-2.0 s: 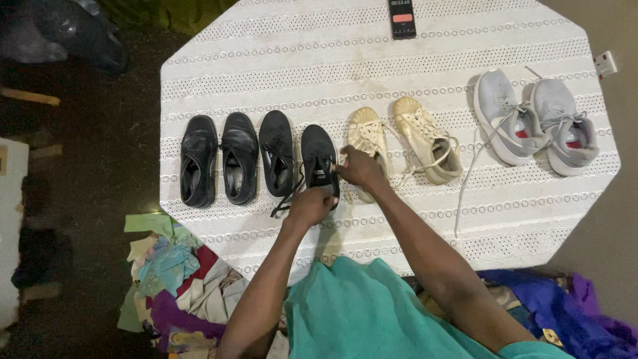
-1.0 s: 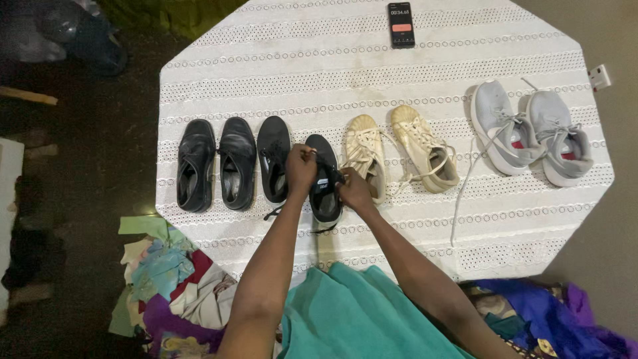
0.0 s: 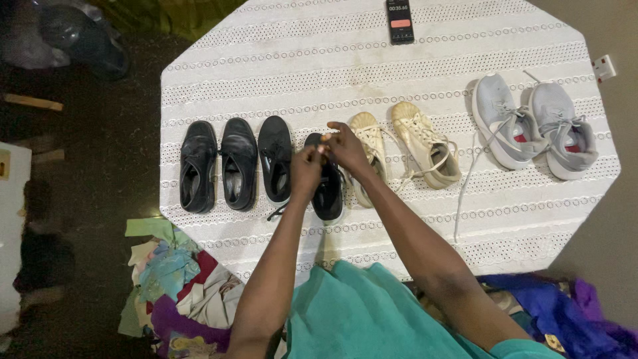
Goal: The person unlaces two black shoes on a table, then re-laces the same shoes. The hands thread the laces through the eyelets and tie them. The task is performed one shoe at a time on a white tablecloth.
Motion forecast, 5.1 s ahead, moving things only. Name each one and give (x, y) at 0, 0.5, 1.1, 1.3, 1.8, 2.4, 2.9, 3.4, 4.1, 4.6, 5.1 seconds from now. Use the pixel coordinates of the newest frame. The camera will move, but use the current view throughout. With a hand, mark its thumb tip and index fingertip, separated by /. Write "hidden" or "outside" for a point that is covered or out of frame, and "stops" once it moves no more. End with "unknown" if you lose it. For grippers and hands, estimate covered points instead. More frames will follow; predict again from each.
black shoelace: (322, 156) (303, 152) (318, 177) (320, 175) (317, 173) (326, 157) (329, 161) (329, 153) (331, 162) (325, 158) (316, 158)
left hand: (322, 151)/(323, 151) (288, 145)/(297, 140) (321, 192)/(305, 168) (323, 184)/(309, 165) (313, 178)/(309, 166) (323, 152)/(323, 154) (328, 160)/(327, 160) (328, 132)/(334, 132) (324, 168)/(321, 153) (315, 152)/(310, 153) (313, 158)/(303, 154)
right hand: (322, 139)/(326, 127) (307, 145)/(300, 152) (326, 177)/(329, 158) (329, 172)/(331, 155) (321, 166)/(322, 157) (329, 159)/(334, 150) (342, 142)/(334, 143) (340, 161)/(334, 163) (334, 181)/(332, 160) (338, 169)/(342, 163) (322, 154)/(322, 149)

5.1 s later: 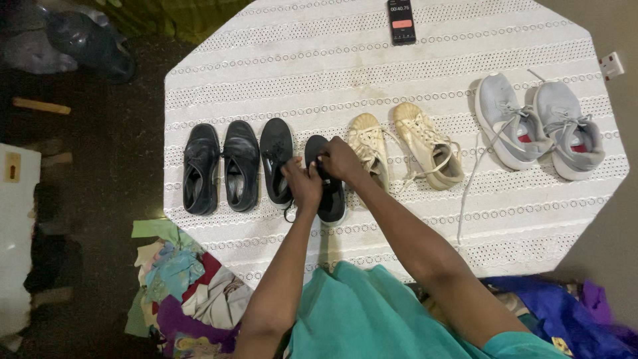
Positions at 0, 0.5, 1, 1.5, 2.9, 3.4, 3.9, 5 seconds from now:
black shoelace: (316, 165) (314, 161) (316, 153) (309, 157) (309, 188) (284, 228) (290, 288) outside
left hand: (313, 166)/(303, 161) (316, 158)/(316, 163) (325, 160)/(325, 160) (294, 140)/(301, 133) (313, 185)/(311, 183) (280, 193)/(285, 191) (281, 217)/(291, 214) (376, 304)/(368, 285)
right hand: (322, 160)/(322, 156) (319, 155)/(316, 145) (316, 142)/(317, 130) (318, 157)/(318, 155) (317, 187)/(306, 165) (304, 218)/(308, 222) (307, 283)/(311, 277) (373, 296)/(375, 272)

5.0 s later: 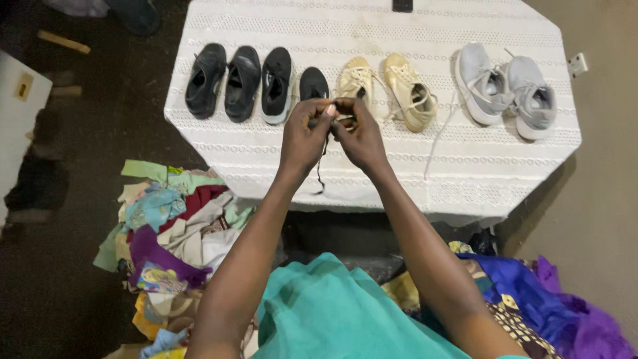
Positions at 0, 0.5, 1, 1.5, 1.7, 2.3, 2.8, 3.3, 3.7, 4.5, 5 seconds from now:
black canvas sneaker: (276, 86) (276, 86) (276, 86) (276, 86) (276, 86) (267, 78) (269, 78) (267, 76) (268, 74) stops
black shoelace: (325, 145) (282, 110) (277, 44) (283, 50) (281, 40) (263, 35) stops
left hand: (331, 112)/(328, 107) (287, 100)/(296, 108) (289, 81)/(293, 88) (285, 102)/(282, 99) (272, 95)/(273, 96) (251, 71)/(251, 54) (262, 65)/(266, 59) (261, 61)/(264, 61) (262, 61)/(265, 61) (263, 68)/(266, 64) (262, 67)/(266, 60)
right hand: (332, 124)/(336, 107) (291, 77)/(294, 76) (288, 21)/(288, 19) (286, 39)/(289, 38) (285, 44)/(288, 41) (267, 75)/(273, 68) (268, 75)/(276, 75) (270, 70)/(274, 70) (277, 74)/(282, 78) (269, 77)/(276, 75) (272, 70)/(276, 78)

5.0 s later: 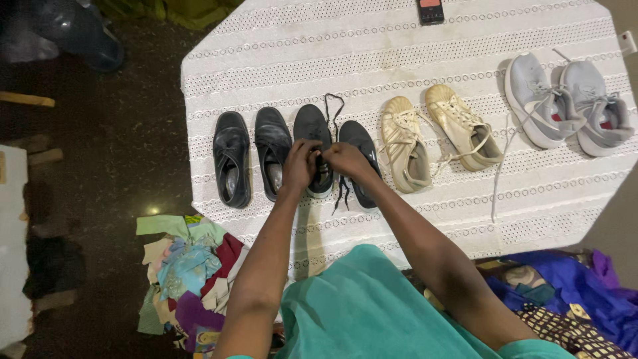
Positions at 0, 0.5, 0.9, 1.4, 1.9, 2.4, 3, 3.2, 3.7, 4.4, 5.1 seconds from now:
black shoelace: (320, 153) (325, 154) (325, 155) (317, 166) (319, 170) (323, 163) (329, 172) (325, 181) (324, 175) (319, 169) (314, 156)
left hand: (314, 153)/(317, 144) (314, 154)/(309, 144) (322, 166)/(318, 165) (316, 170)/(314, 172) (317, 185)/(312, 188) (317, 160)/(306, 152) (312, 167)/(306, 171) (312, 179)/(307, 180) (326, 185)/(325, 193) (317, 171)/(311, 170) (296, 152)/(295, 154)
right hand: (327, 155)/(331, 160) (348, 156)/(344, 160) (346, 138)/(342, 140) (325, 151)/(323, 150) (329, 150)/(326, 151) (339, 153)/(334, 157) (351, 184)/(354, 184) (347, 187)/(345, 177) (325, 169)/(323, 162) (325, 165)/(323, 171) (332, 155)/(333, 151)

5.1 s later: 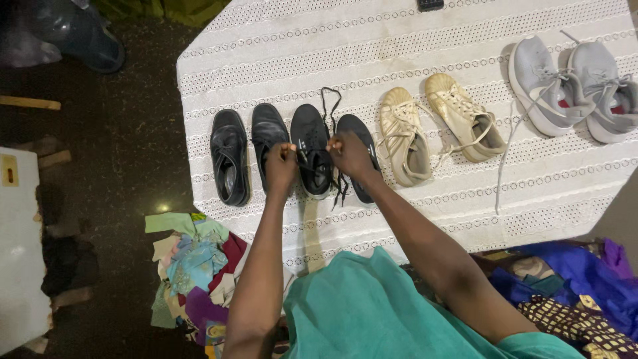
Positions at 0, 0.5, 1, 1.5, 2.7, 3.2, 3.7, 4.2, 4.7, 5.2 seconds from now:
left hand: (295, 146)/(293, 149) (292, 143)/(290, 135) (313, 158)/(314, 152) (311, 151)/(312, 148) (312, 162)/(308, 146) (311, 154)/(309, 148) stops
right hand: (330, 149)/(331, 145) (326, 151)/(322, 148) (324, 148)/(322, 142) (322, 150)/(322, 146) (327, 152)/(320, 145) (317, 152)/(320, 142) (322, 148)/(324, 143) (320, 155)/(321, 148) (319, 156)/(321, 148) (325, 151)/(321, 144)

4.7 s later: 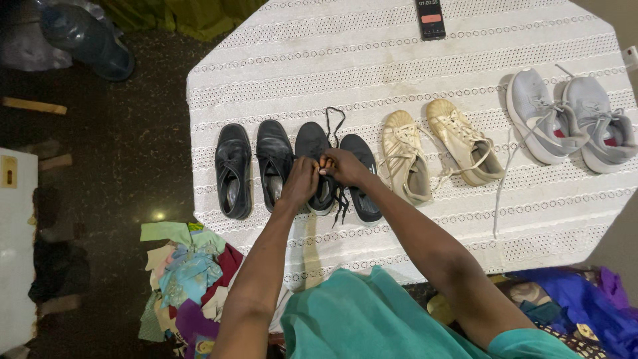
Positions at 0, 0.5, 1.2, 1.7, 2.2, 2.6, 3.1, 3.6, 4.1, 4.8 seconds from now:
black shoelace: (320, 167) (319, 162) (319, 160) (320, 168) (319, 166) (320, 164) (334, 159) (324, 176) (326, 163) (312, 166)
left hand: (316, 170)/(315, 165) (315, 167)/(313, 163) (318, 171)/(312, 164) (317, 173)/(314, 168) (313, 166)/(309, 167) (304, 156)/(303, 157) (290, 198)/(280, 194) (314, 181)/(303, 171) (319, 171)/(322, 160) (308, 165)/(304, 164)
right hand: (321, 172)/(324, 164) (327, 167)/(324, 160) (327, 164)/(325, 159) (324, 169)/(327, 164) (327, 164)/(327, 162) (332, 160)/(335, 157) (366, 143)/(367, 136) (329, 177)/(334, 149) (330, 170)/(331, 156) (320, 168)/(321, 162)

